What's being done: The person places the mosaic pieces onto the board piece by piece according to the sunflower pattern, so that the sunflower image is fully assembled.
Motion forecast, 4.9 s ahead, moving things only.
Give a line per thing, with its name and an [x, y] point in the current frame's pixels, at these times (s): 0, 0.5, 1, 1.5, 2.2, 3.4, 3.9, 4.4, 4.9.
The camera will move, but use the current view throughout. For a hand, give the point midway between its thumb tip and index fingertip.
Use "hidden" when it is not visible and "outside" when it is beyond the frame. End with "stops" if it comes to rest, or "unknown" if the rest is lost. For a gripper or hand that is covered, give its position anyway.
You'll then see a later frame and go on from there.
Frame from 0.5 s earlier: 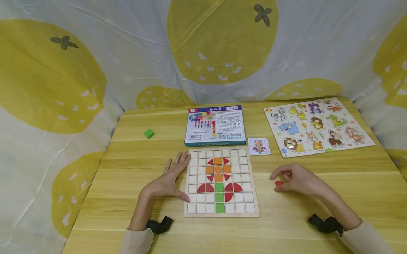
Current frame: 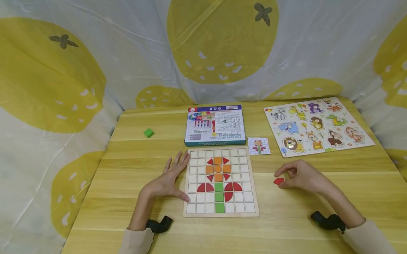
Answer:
red quarter-circle mosaic piece: [279, 181] [277, 179] [271, 178] [269, 179] [263, 174] [210, 196] stops
right hand: [274, 183] [275, 179] [270, 180] [267, 182] [261, 177] [206, 199] [207, 198] [215, 183] [242, 169]

